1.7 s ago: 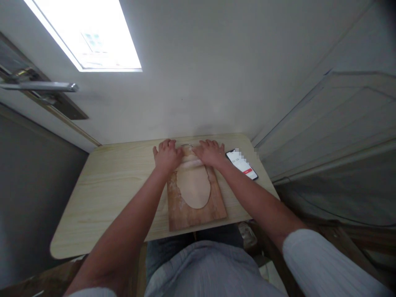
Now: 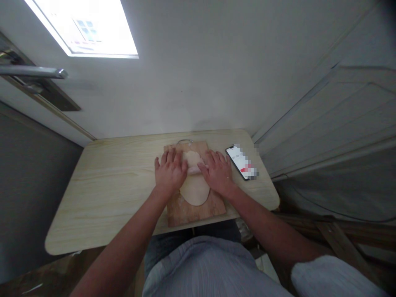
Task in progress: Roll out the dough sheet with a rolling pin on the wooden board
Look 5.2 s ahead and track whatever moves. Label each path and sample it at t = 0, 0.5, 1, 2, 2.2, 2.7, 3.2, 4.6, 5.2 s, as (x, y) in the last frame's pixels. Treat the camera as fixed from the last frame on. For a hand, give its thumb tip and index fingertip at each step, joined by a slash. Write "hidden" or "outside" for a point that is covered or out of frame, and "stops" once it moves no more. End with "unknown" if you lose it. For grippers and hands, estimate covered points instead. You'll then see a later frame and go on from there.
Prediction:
wooden rolling pin: (192, 170) (195, 174) (196, 181) (198, 193) (199, 194) (196, 199) (195, 197) (192, 167) (193, 166)
left hand: (185, 162)/(183, 151) (188, 170)/(185, 158) (189, 185)/(188, 170) (190, 213)/(191, 193) (190, 216)/(191, 196) (190, 220)/(192, 205) (189, 215)/(191, 198) (187, 156)/(184, 147) (186, 154)/(183, 145)
right hand: (199, 164)/(205, 153) (203, 174)/(207, 159) (205, 191)/(211, 171) (217, 214)/(217, 193) (216, 204)/(216, 189) (214, 209)/(215, 190) (213, 203)/(215, 184) (196, 146)/(203, 141) (198, 142)/(203, 141)

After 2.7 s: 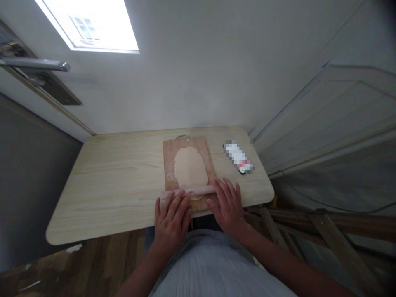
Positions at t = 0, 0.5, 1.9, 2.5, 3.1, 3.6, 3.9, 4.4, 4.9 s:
wooden rolling pin: (194, 191) (194, 189) (191, 161) (191, 160) (194, 169) (193, 172) (192, 166) (190, 162) (188, 158)
left hand: (188, 210)/(190, 196) (188, 206)/(189, 189) (186, 150)/(183, 142) (185, 148)/(182, 140) (189, 169)/(186, 157) (190, 172)/(187, 159) (188, 163)/(186, 153) (186, 154)/(184, 145) (183, 145)/(181, 140)
right hand: (211, 200)/(213, 182) (211, 195)/(212, 177) (194, 141)/(201, 137) (196, 138)/(201, 136) (202, 157)/(205, 149) (200, 169)/(203, 158) (198, 161)/(201, 152) (195, 150)/(199, 143) (191, 142)/(197, 136)

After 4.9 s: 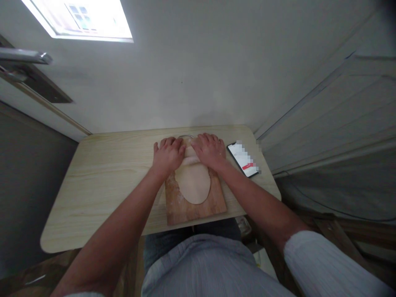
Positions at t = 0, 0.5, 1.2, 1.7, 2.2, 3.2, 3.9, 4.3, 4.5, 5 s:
wooden rolling pin: (190, 160) (189, 156) (187, 153) (188, 157) (192, 160) (191, 154) (189, 150) stops
left hand: (185, 147)/(183, 141) (182, 138)/(179, 140) (181, 131)/(177, 136) (182, 139)/(178, 144) (186, 157)/(182, 146) (184, 145)/(182, 140) (182, 137)/(179, 140) (180, 132)/(178, 134) stops
right hand: (193, 143)/(199, 136) (192, 138)/(199, 135) (193, 133)/(199, 132) (194, 139)/(200, 138) (197, 145)/(203, 142) (199, 143)/(202, 140) (198, 136)/(202, 138) (197, 133)/(200, 135) stops

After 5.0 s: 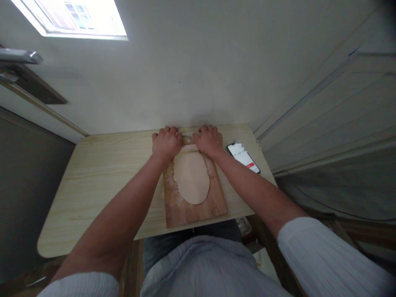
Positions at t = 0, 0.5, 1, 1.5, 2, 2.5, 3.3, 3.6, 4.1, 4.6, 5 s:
wooden rolling pin: (187, 148) (189, 150) (189, 151) (191, 153) (191, 156) (193, 164) (190, 168) (189, 161) (184, 149) (184, 153) (185, 156)
left hand: (180, 133)/(177, 133) (182, 138)/(179, 134) (182, 142)/(180, 140) (183, 146)/(180, 143) (184, 152)/(182, 147) (185, 168)/(183, 154) (177, 166)/(176, 155) (175, 156)/(176, 151) (170, 141)/(172, 140) (170, 147)/(171, 142) (171, 157)/(169, 148)
right hand: (196, 134)/(200, 132) (196, 137)/(200, 133) (200, 140)/(201, 134) (200, 143)/(202, 140) (200, 149)/(202, 147) (202, 163)/(205, 153) (205, 158)/(207, 152) (203, 149)/(205, 145) (197, 137)/(199, 135) (197, 145)/(199, 140) (198, 151)/(202, 143)

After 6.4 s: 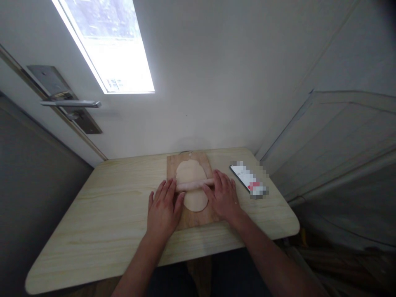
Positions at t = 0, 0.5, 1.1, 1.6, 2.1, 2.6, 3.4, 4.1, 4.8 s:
wooden rolling pin: (192, 185) (190, 175) (189, 169) (188, 168) (190, 177) (191, 180) (191, 176) (192, 170) (191, 166)
left hand: (181, 196)/(177, 182) (182, 178)/(178, 170) (180, 160)/(178, 157) (179, 159)/(178, 156) (181, 169)/(180, 164) (181, 175)/(180, 171) (179, 181)/(178, 178) (178, 173)/(177, 173) (175, 162)/(175, 164)
right hand: (205, 186)/(213, 172) (200, 170)/(205, 163) (194, 155)/(202, 153) (196, 155)/(202, 154) (201, 165)/(204, 159) (202, 170)/(204, 165) (204, 171)/(207, 165) (203, 170)/(206, 161) (207, 162)/(207, 160)

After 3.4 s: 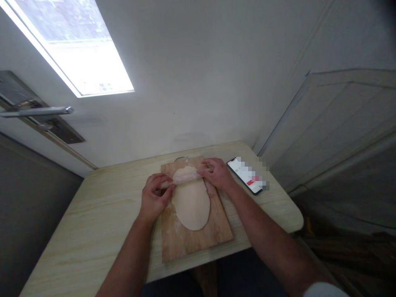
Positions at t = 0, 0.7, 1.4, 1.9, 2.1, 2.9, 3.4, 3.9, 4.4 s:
wooden rolling pin: (186, 178) (186, 172) (185, 168) (186, 173) (186, 171) (185, 166) (187, 170) (187, 175) (186, 183)
left hand: (172, 185)/(171, 182) (171, 177)/(171, 176) (168, 165)/(168, 166) (172, 176)/(170, 176) (170, 171)/(168, 173) (167, 161)/(167, 163) (170, 170)/(169, 171) (171, 181)/(169, 179) (175, 195)/(172, 181)
right hand: (199, 171)/(202, 164) (198, 171)/(200, 161) (201, 161)/(202, 159) (201, 170)/(206, 168) (200, 167)/(203, 166) (202, 159)/(203, 158) (203, 166)/(206, 164) (203, 171)/(202, 168) (202, 188)/(201, 176)

